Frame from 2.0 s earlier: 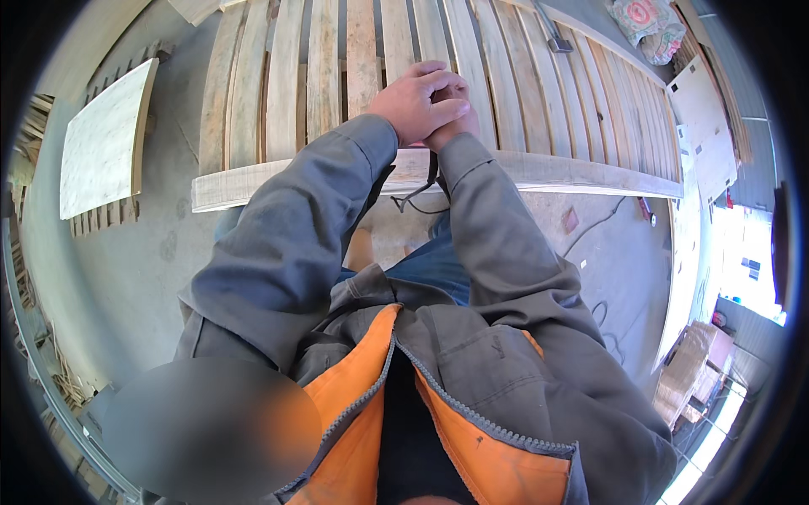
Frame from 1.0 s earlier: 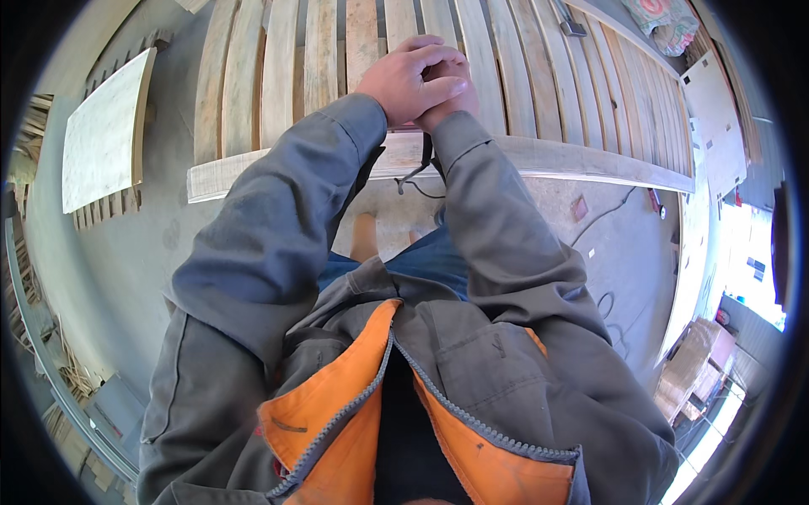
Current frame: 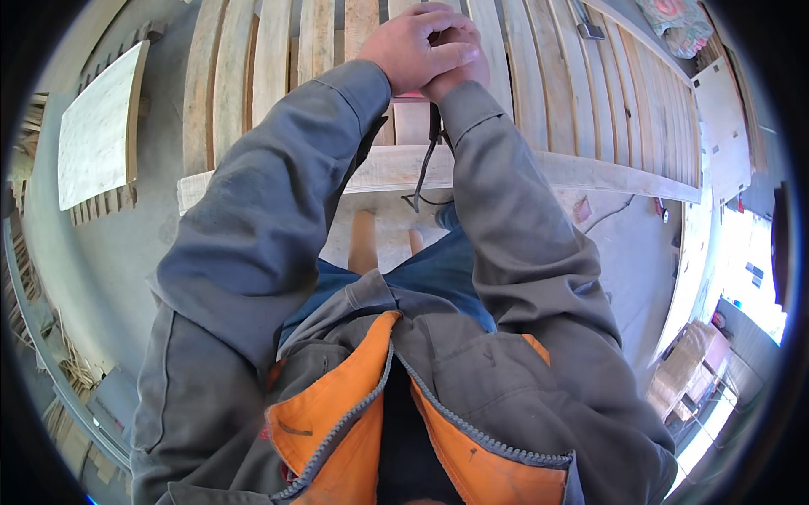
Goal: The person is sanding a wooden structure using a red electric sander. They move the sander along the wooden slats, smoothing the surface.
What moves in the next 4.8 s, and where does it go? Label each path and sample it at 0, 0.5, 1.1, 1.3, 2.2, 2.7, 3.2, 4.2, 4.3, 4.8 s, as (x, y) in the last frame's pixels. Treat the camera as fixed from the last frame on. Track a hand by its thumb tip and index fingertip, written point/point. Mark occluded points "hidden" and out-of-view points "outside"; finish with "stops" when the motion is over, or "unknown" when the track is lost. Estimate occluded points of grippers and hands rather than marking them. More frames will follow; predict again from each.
red electric sander: (411, 95) (408, 65) (403, 26) (400, 12) outside outside (402, 18) (430, 107) (417, 129) (418, 138)
left hand: (469, 51)/(471, 27) (459, 17)/(458, 0) outside outside outside outside outside (481, 63)/(481, 41) (469, 83)/(469, 57) (479, 92)/(470, 68)
right hand: (414, 51)/(422, 35) (406, 25)/(415, 11) outside outside outside outside outside (430, 64)/(440, 41) (418, 86)/(424, 61) (409, 88)/(427, 53)

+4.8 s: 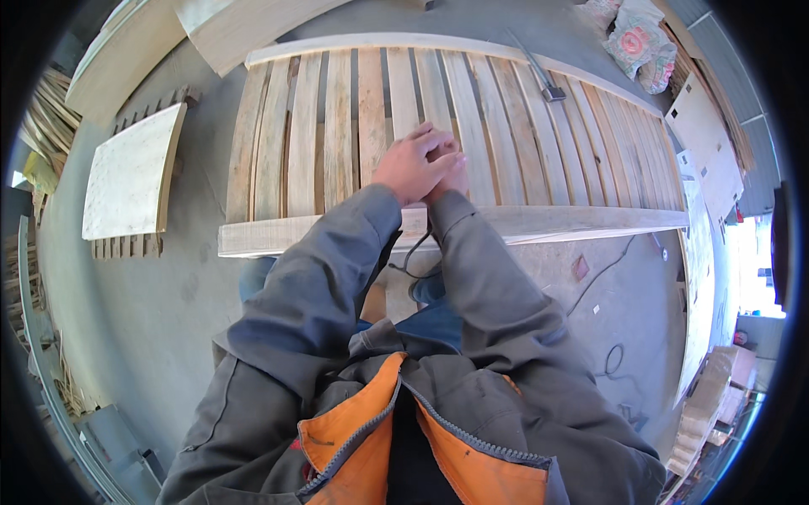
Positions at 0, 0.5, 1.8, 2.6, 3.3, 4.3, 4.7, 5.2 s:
red electric sander: (415, 203) (425, 150) (400, 69) (397, 108) (428, 170) (429, 157) (412, 122) (398, 98)
left hand: (453, 159)/(448, 143) (451, 103)/(445, 87) (423, 27)/(418, 23) (421, 65)/(416, 58) (457, 127)/(455, 110) (449, 106)/(446, 95) (429, 74)/(426, 66) (421, 52)/(416, 48)
right hand: (406, 166)/(418, 136) (425, 128)/(427, 103) (395, 47)/(406, 33) (396, 86)/(404, 68) (423, 145)/(429, 120) (431, 132)/(434, 107) (407, 96)/(412, 76) (392, 75)/(401, 60)

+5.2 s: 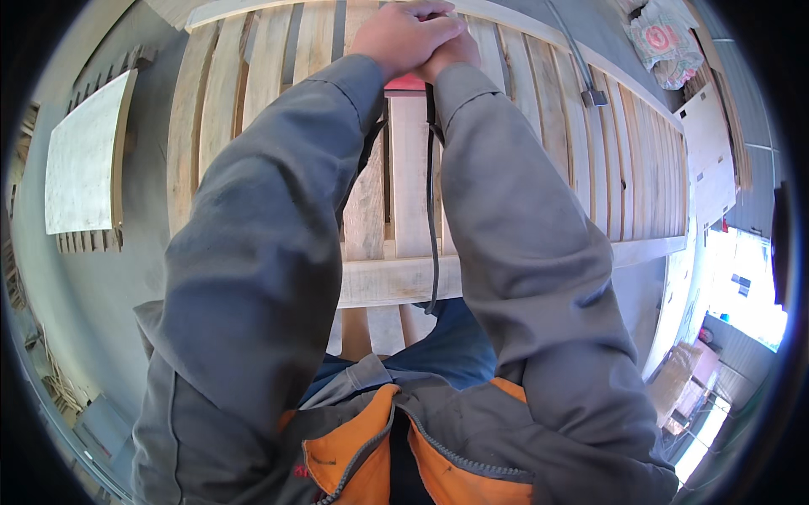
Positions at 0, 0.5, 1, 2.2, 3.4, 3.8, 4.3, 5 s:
red electric sander: (406, 82) (403, 53) (404, 33) (407, 109) (416, 222) (415, 208) (412, 197) (409, 243)
left hand: (458, 26)/(444, 14) (449, 9)/outside outside (462, 52)/(451, 34) (468, 185)/(462, 147) (470, 163)/(461, 129) (465, 152)/(455, 118) (468, 210)/(463, 170)

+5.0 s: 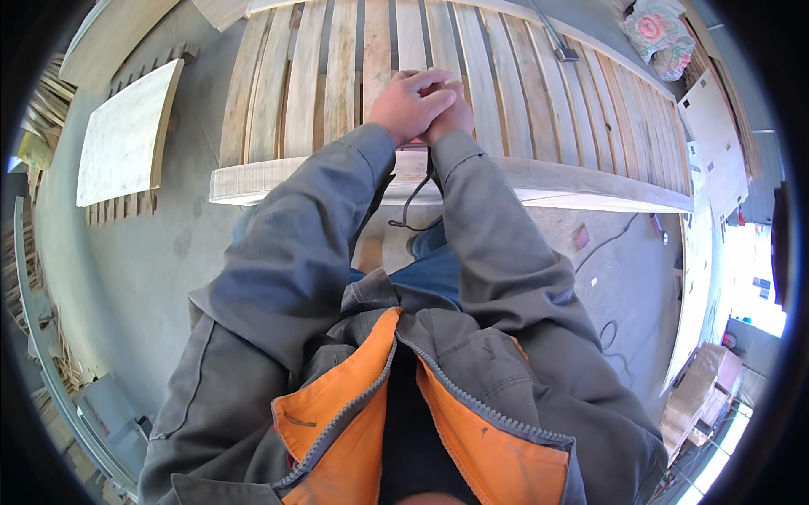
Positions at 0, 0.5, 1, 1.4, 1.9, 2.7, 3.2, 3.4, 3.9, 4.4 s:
red electric sander: (412, 145) (415, 107) (413, 135) (410, 148) (413, 146) (414, 110) (420, 85) (435, 72) (419, 54) (410, 32)
left hand: (448, 97)/(444, 78) (447, 62)/(440, 47) (445, 88)/(438, 70) (445, 104)/(442, 85) (455, 99)/(449, 80) (446, 60)/(442, 48) (446, 35)/(438, 30) (463, 25)/(458, 20) (448, 10)/(440, 7) outside
right hand: (410, 111)/(424, 86) (409, 71)/(425, 55) (409, 98)/(425, 80) (407, 110)/(428, 83) (402, 107)/(422, 91) (407, 85)/(417, 61) (410, 64)/(418, 42) (423, 40)/(431, 28) (410, 33)/(414, 17) (398, 4)/outside

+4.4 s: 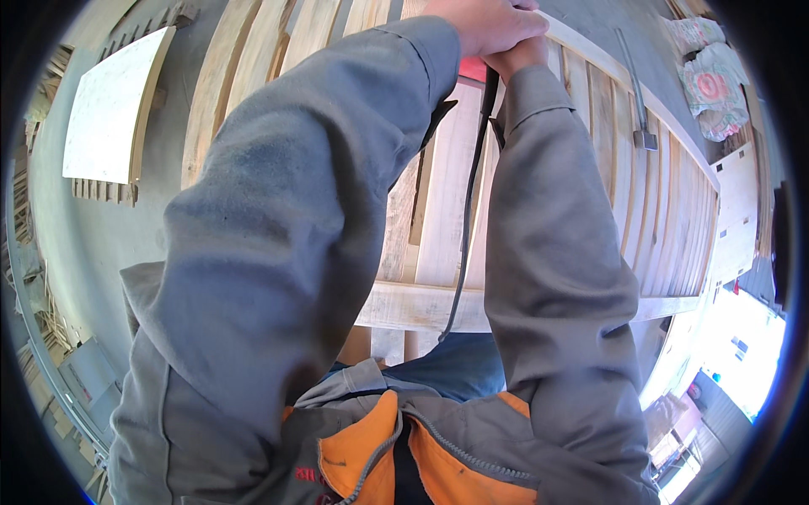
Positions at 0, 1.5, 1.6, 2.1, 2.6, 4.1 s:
red electric sander: (473, 68) (468, 142) (463, 154) (453, 214) (438, 256) (458, 167)
left hand: (539, 21)/(528, 9) (548, 114)/(530, 80) (545, 131)/(526, 94) (536, 210)/(521, 162) (514, 264)/(515, 213) (543, 138)/(533, 101)
right hand: (465, 13)/(467, 1) (460, 99)/(478, 71) (456, 109)/(474, 79) (454, 158)/(475, 132) (453, 194)/(472, 165) (463, 114)/(481, 92)

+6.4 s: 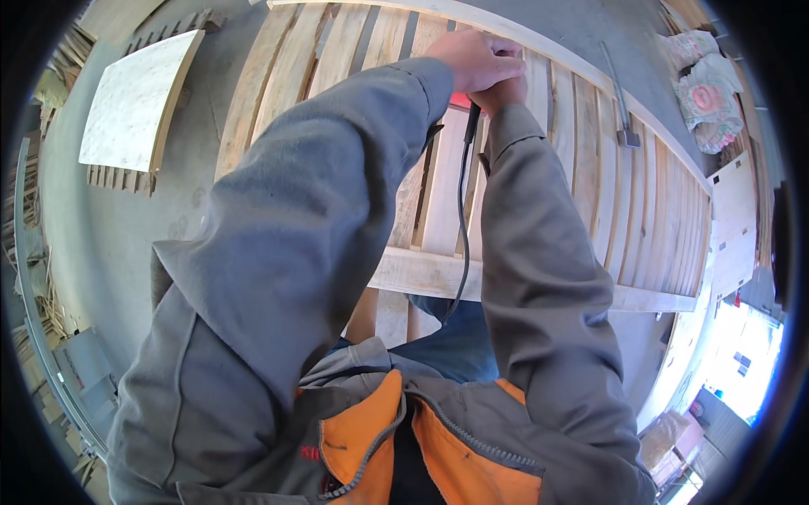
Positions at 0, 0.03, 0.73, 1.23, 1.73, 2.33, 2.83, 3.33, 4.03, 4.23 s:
red electric sander: (461, 98) (462, 101) (459, 165) (447, 213) (432, 242) (442, 191) (450, 132) (469, 91) (458, 61) (456, 68)
left hand: (522, 69)/(513, 50) (522, 71)/(513, 52) (519, 136)/(513, 107) (507, 194)/(502, 157) (495, 221)/(495, 181) (508, 158)/(504, 129) (512, 96)/(498, 73) (525, 54)/(510, 40) (517, 26)/(504, 16) (514, 32)/(502, 23)
right hand: (464, 72)/(477, 49) (464, 75)/(477, 51) (466, 123)/(480, 101) (449, 164)/(462, 144) (434, 195)/(460, 173) (443, 151)/(464, 129) (452, 99)/(465, 77) (470, 58)/(480, 38) (458, 34)/(481, 23) (457, 41)/(475, 29)

